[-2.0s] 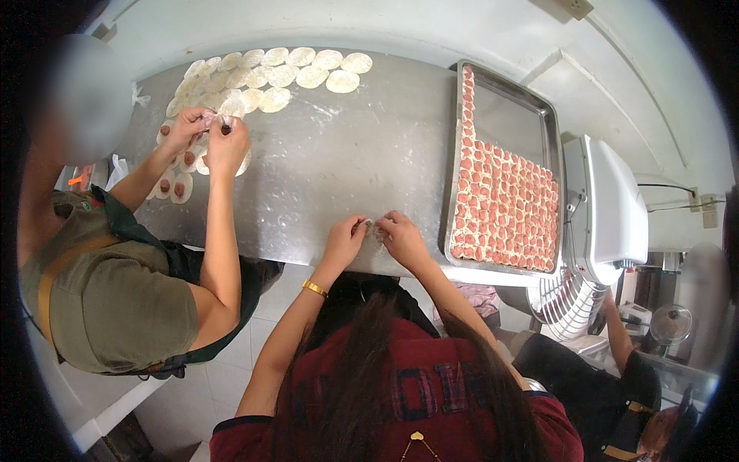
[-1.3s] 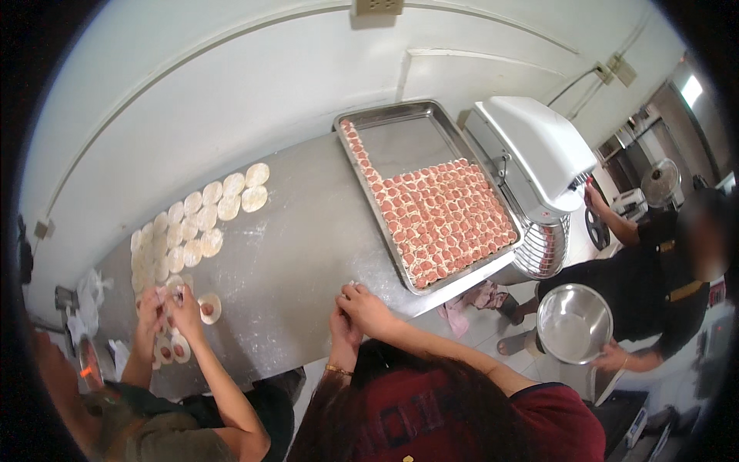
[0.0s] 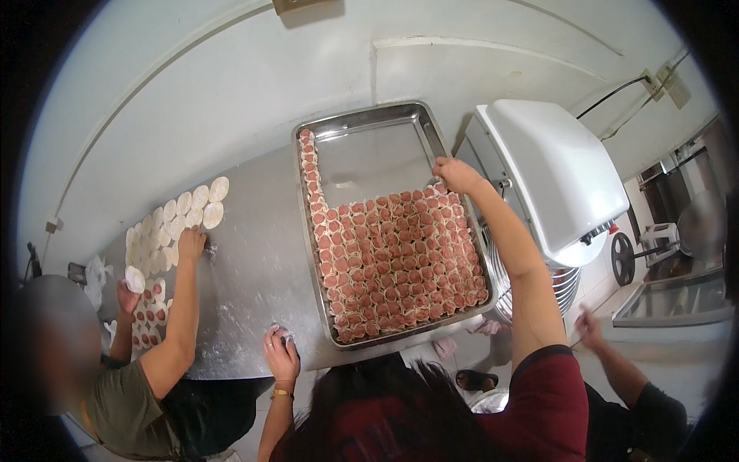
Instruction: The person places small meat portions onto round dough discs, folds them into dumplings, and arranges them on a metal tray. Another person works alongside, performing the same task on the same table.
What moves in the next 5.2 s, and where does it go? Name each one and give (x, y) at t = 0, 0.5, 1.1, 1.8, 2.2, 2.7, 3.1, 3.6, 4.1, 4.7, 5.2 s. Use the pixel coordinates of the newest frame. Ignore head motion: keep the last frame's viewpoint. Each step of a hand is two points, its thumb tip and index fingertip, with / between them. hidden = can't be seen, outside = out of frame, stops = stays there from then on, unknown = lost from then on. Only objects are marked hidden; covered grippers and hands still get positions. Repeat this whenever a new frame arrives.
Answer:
open-topped meat dumpling: (440, 185) (438, 185) (441, 185) (443, 185) (444, 186) (443, 186) (434, 166) (321, 289) (323, 300) (304, 323) (307, 330)
left hand: (288, 342)/(283, 334) (288, 342)/(282, 334) (288, 342)/(283, 334) (288, 342)/(283, 334) (288, 343)/(283, 336) (288, 344)/(282, 335) (283, 339)/(275, 329) (308, 282)/(321, 272) (314, 290)/(321, 284) (292, 319)/(304, 308) (294, 328)/(307, 318)
right hand: (446, 180)/(437, 176) (444, 183)/(437, 178) (446, 184)/(445, 180) (449, 186)/(439, 181) (450, 186)/(438, 181) (449, 183)/(439, 180) (439, 172)/(427, 167) (332, 297)/(314, 283) (332, 305)/(317, 293) (435, 167)/(436, 164) (435, 179)/(438, 180)

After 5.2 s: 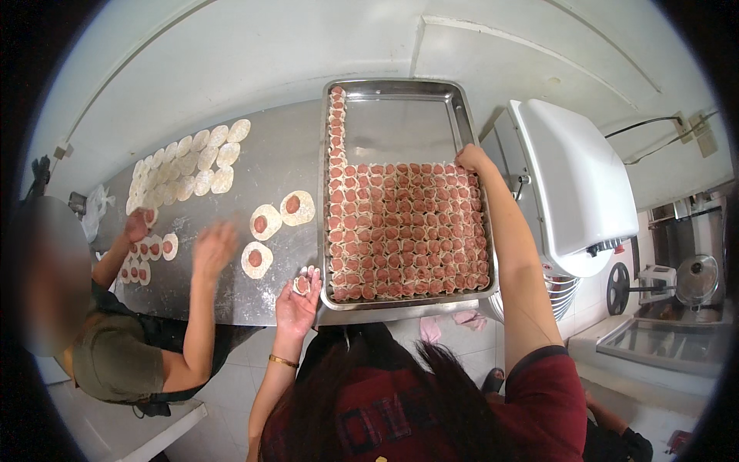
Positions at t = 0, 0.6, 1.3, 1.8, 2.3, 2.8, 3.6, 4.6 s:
open-topped meat dumpling: (301, 284) (306, 285) (305, 281) (322, 257) (462, 145) (461, 162) (468, 167) hidden
left hand: (289, 280)/(304, 272) (292, 279)/(307, 272) (293, 275)/(307, 268) (311, 250)/(325, 241) (289, 281)/(288, 268) (297, 295)/(294, 282) (297, 295)/(293, 282) (293, 298)/(287, 285)
right hand: (457, 162)/(459, 163) (459, 160)/(462, 159) (458, 161)/(463, 160) (331, 263)/(311, 244) (463, 148)/(456, 138) (470, 162)/(462, 159) (470, 165)/(471, 163) (465, 176)/(466, 171)

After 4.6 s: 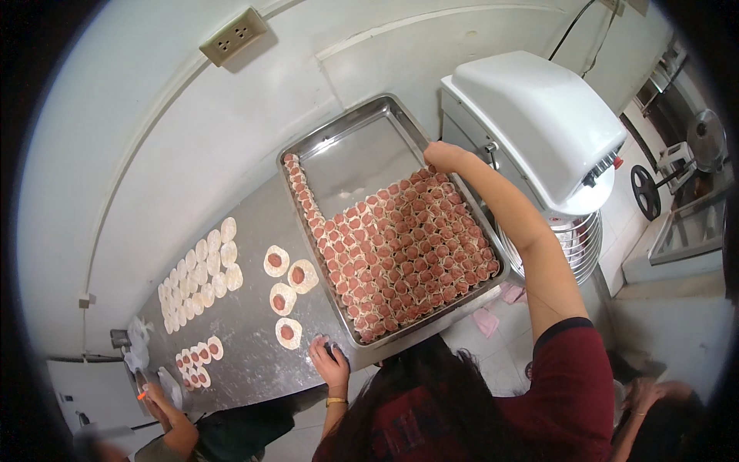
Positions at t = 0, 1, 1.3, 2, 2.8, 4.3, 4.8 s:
left hand: (334, 349)/(324, 340) (336, 345)/(327, 336) (336, 344)/(328, 335) (337, 344)/(329, 335) (338, 344)/(329, 334) (293, 332)/(289, 328) (296, 332)/(294, 321)
right hand: (437, 170)/(436, 165) (428, 167)/(427, 162) (440, 165)/(430, 160) (440, 156)/(427, 152) (432, 169)/(423, 163) (309, 321)/(308, 315) (314, 324)/(307, 310)

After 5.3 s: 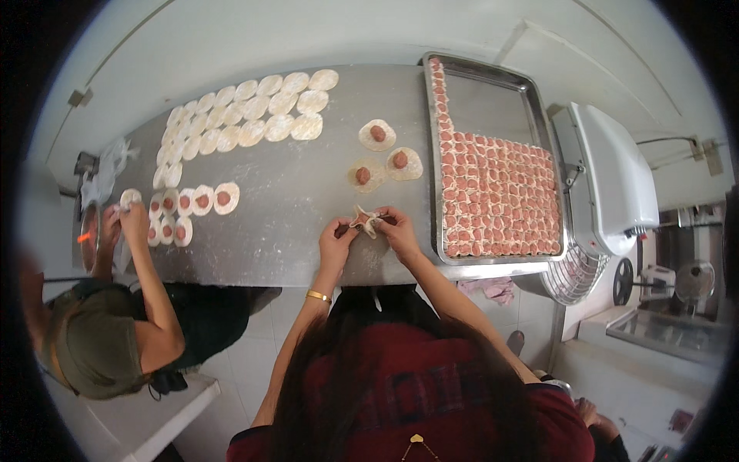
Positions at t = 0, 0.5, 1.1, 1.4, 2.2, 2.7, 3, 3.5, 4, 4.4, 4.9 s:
dough disc with meat filling: (365, 221) (364, 232) (356, 231) (355, 231) (363, 246) (364, 250) (365, 248) (363, 248) (362, 249) (357, 249) (372, 232)
left hand: (355, 228)/(354, 223) (350, 243)/(348, 236) (348, 244)/(346, 238) (351, 245)/(347, 238) (359, 254)/(353, 251) (364, 258)/(356, 243) (367, 254)/(354, 249) (364, 256)/(354, 248) (361, 257)/(351, 252) (356, 258)/(347, 250) (342, 256)/(337, 248)
right hand: (375, 223)/(372, 214) (374, 226)/(375, 220) (373, 234)/(365, 225) (369, 233)/(367, 223) (376, 244)/(367, 235) (375, 246)/(365, 237) (374, 244)/(365, 237) (374, 247)/(364, 243) (372, 244)/(360, 240) (373, 247)/(359, 240) (376, 241)/(363, 228)

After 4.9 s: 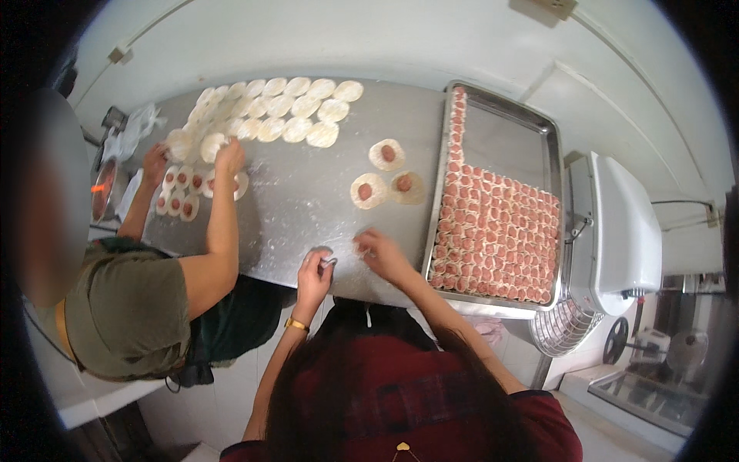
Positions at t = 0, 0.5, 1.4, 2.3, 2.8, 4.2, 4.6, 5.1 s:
dough disc with meat filling: (363, 247) (472, 153) (464, 155) (463, 155) (462, 154) (467, 161) stops
dough disc with meat filling: (367, 191) (367, 191) (367, 191) (368, 191) (351, 216) (338, 234) stops
left hand: (331, 265)/(328, 256) (331, 261)/(327, 257) (342, 210)/(336, 202) (351, 207)/(345, 204) (334, 230)/(329, 230) (322, 245)/(316, 236) stops
right hand: (366, 257)/(356, 242) (474, 155)/(476, 146) (464, 163)/(463, 155) (461, 162)/(463, 155) (470, 163)/(460, 153) (355, 236)/(351, 227) stops

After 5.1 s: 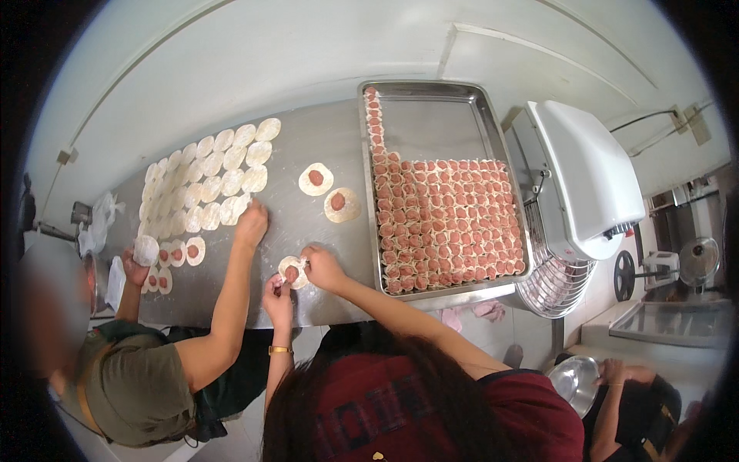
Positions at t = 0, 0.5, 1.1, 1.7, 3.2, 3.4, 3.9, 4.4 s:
dough disc with meat filling: (292, 273) (300, 270) (303, 267) (312, 276) (315, 282) (316, 282) (313, 282) (318, 276)
left hand: (285, 282)/(280, 276) (288, 285)/(289, 275) (299, 280)/(296, 276) (307, 287)/(303, 285) (320, 291)/(307, 286) (320, 290)/(307, 284) (317, 290)/(305, 286) (296, 298)/(291, 293)
right hand: (307, 265)/(303, 257) (309, 267)/(306, 255) (313, 267)/(309, 257) (325, 277)/(316, 266) (324, 277)/(314, 273) (322, 282)/(312, 278) (326, 277)/(311, 271) (325, 276)/(313, 271)

